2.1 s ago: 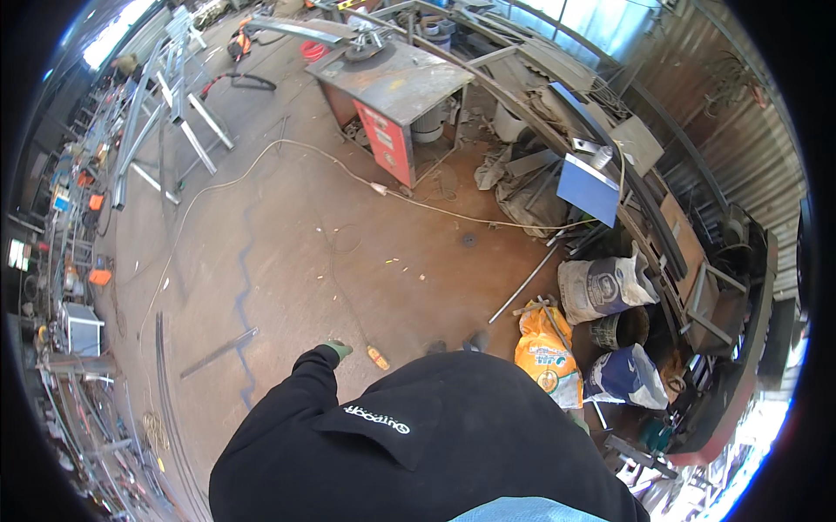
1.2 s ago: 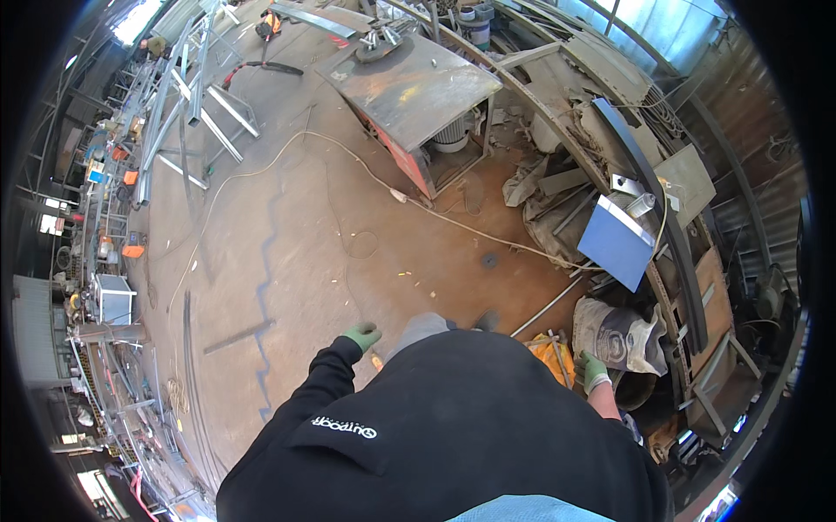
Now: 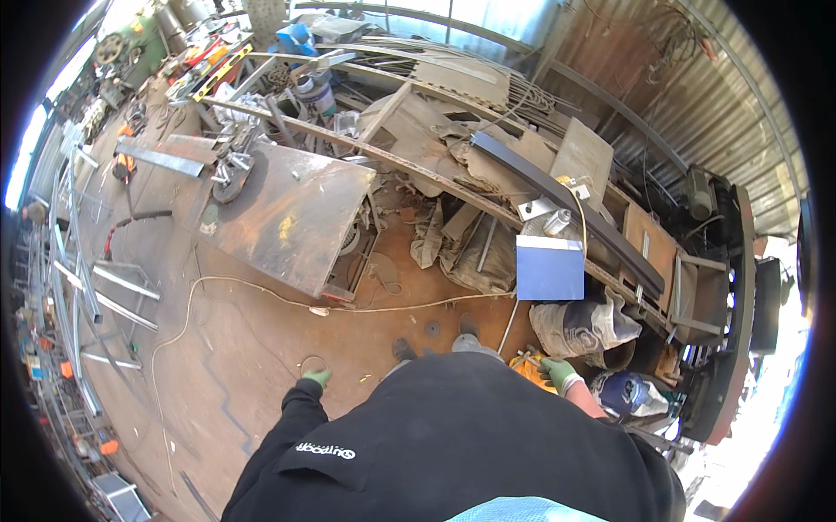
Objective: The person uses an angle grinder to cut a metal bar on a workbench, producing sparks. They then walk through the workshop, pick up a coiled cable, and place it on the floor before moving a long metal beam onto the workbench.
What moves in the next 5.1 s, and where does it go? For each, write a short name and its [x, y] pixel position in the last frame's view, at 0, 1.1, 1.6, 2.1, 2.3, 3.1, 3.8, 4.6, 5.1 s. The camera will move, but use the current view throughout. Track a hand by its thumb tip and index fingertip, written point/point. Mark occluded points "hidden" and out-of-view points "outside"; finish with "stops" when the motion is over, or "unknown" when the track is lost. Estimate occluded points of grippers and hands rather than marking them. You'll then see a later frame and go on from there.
blue folder with white spine: [550, 269] [550, 269] [550, 269] [548, 271] [554, 266] [628, 235] [635, 230] [588, 173] [585, 174]
left hand: [331, 370]/[329, 375] [367, 379]/[361, 379] [364, 399]/[355, 399] [351, 417]/[341, 416] [356, 413]/[348, 411] [368, 388]/[364, 388] [377, 393]/[372, 397] [422, 398]/[411, 402] [450, 367]/[434, 372]
right hand: [542, 358]/[538, 362] [561, 325]/[555, 330] [556, 307]/[550, 318] [552, 291]/[545, 295] [555, 287]/[550, 289] [633, 276]/[629, 274] [637, 248]/[631, 244] [593, 201]/[586, 207] [571, 232]/[569, 237]

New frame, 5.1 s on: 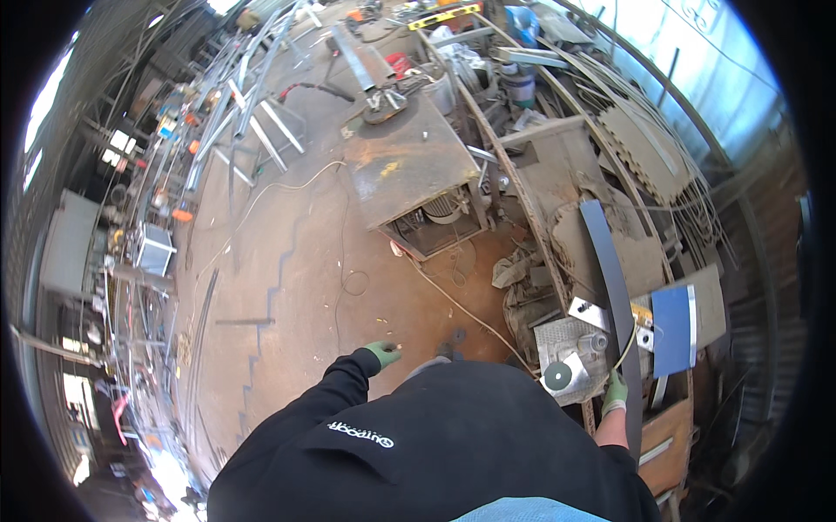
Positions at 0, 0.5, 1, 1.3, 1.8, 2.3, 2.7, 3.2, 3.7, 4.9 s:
long beige power cable: [477, 320] [477, 320] [477, 320] [477, 320] [477, 320] [508, 364] [531, 377] [567, 358] [614, 343] [607, 341]
left hand: [399, 355]/[393, 349] [374, 390]/[368, 389] [375, 365]/[371, 359] [391, 353]/[386, 346] [390, 351]/[385, 344] [386, 339]/[382, 332] [406, 338]/[406, 329] [587, 337]/[588, 330] [635, 332]/[632, 336] [615, 349]/[615, 346]
right hand: [613, 367]/[611, 371] [640, 356]/[634, 359] [644, 353]/[640, 352] [639, 349]/[635, 343] [607, 384]/[600, 386] [572, 405]/[568, 408] [610, 390]/[601, 386] [598, 341]/[592, 339] [621, 349]/[610, 343] [618, 319]/[617, 327]

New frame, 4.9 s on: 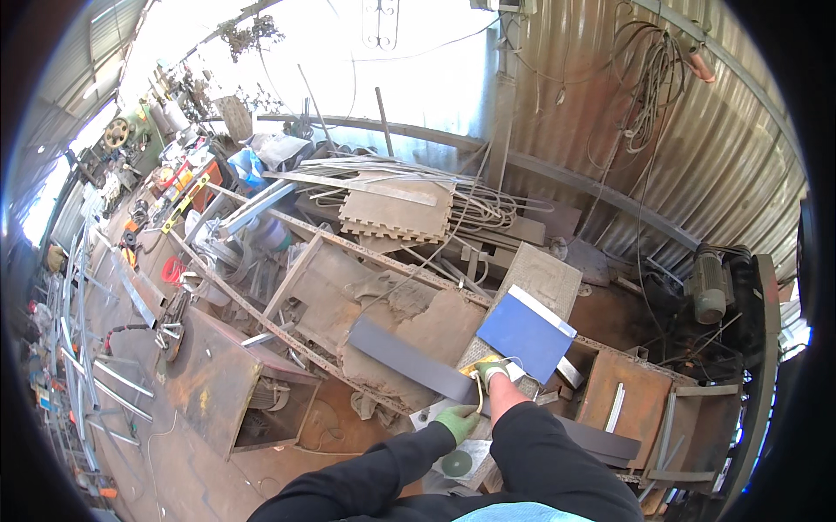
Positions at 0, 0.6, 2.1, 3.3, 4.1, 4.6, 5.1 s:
long beige power cable: [478, 395] [498, 399] [384, 375] outside outside [202, 516] hidden
left hand: [477, 414]/[478, 408] [487, 419]/[486, 414] [355, 409]/[362, 397] unknown
right hand: [477, 366]/[483, 369] [480, 364]/[482, 369] [512, 380]/[508, 382] [348, 515]/[347, 512] outside [114, 508]/[125, 515] [203, 509]/[214, 504]

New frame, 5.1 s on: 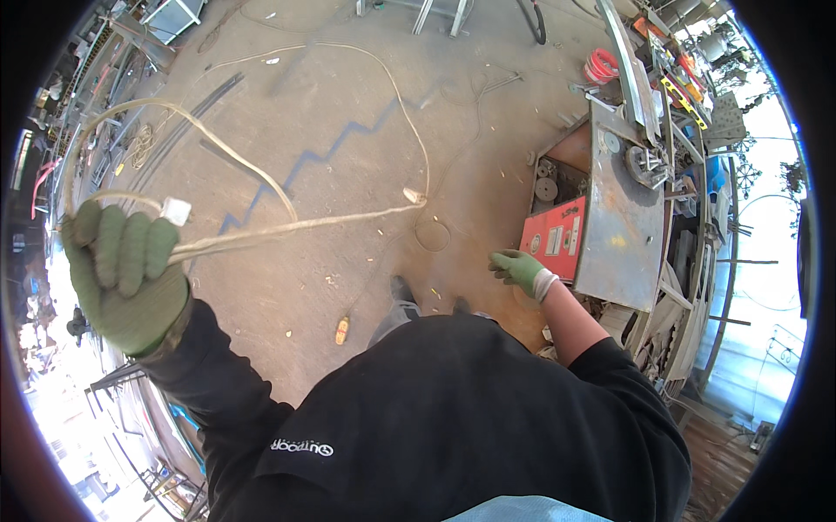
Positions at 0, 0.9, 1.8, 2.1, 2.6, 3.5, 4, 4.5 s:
long beige power cable: [183, 183] [135, 255] [393, 93] [318, 111] [278, 111] [304, 288] [302, 279] [333, 240]
small pale hand brush: [414, 196] [414, 196] [411, 210] [402, 184] [412, 222] [570, 230] [603, 262] [606, 280]
left hand: [70, 227]/[89, 251] [23, 304]/[22, 271] [369, 165]/[378, 159] [303, 132]/[317, 125] [221, 157]/[233, 158] [289, 293]/[291, 295] [267, 279]/[268, 280] [306, 239]/[306, 244]
right hand: [491, 256]/[491, 258] [401, 244]/[411, 248] [337, 48]/[323, 83] [451, 159]/[440, 175] [428, 239]/[427, 216] [573, 247]/[570, 243] [609, 273]/[606, 272] [621, 279]/[619, 286]

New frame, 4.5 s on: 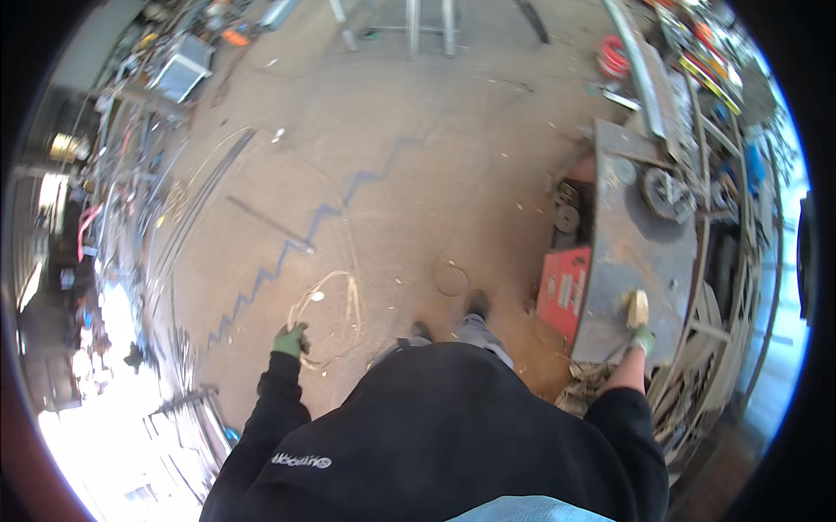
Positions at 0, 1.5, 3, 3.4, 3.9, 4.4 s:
long beige power cable: [327, 320] [199, 295] [265, 43] [293, 24] [347, 28] [374, 42]
long thin metal rod: outside outside outside outside [361, 9] [386, 4]
left hand: [302, 323]/[304, 325] [173, 331]/[175, 321] [220, 68]/[228, 64] [247, 22]/[254, 23] [257, 62]/[263, 66] [273, 77]/[277, 81]
right hand: [645, 320]/[644, 326] [326, 203]/[318, 200] [276, 16]/[270, 17] [305, 3]/[298, 3] [355, 19]/[357, 22] [383, 33]/[385, 35]

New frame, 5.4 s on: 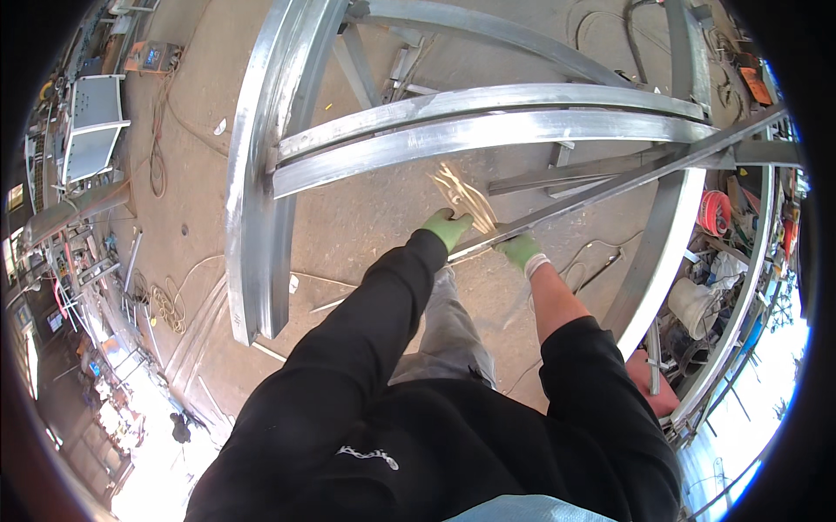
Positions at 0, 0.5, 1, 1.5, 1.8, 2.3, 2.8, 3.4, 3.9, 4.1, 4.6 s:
long beige power cable: [465, 198] [440, 216] [288, 267] [192, 340] [247, 390] [329, 477] [285, 449] [228, 350] [151, 330] stops
left hand: [466, 214]/[459, 219] [411, 215]/[412, 214] [246, 303]/[255, 311] [190, 458]/[182, 457] [240, 509]/[230, 507] [297, 513]/[297, 512] [258, 475]/[259, 475] [182, 383]/[186, 382] [145, 384]/[150, 386] [207, 395]/[214, 396] [285, 403]/[303, 400]
right hand: [490, 242]/[492, 230] [494, 256]/[498, 241] [520, 305]/[523, 294] [274, 371]/[251, 344] [274, 417]/[271, 403] [217, 262]/[216, 257] [160, 248]/[166, 242] [136, 296]/[142, 288] [106, 358]/[103, 353] [151, 308]/[152, 298] [158, 271]/[162, 262]

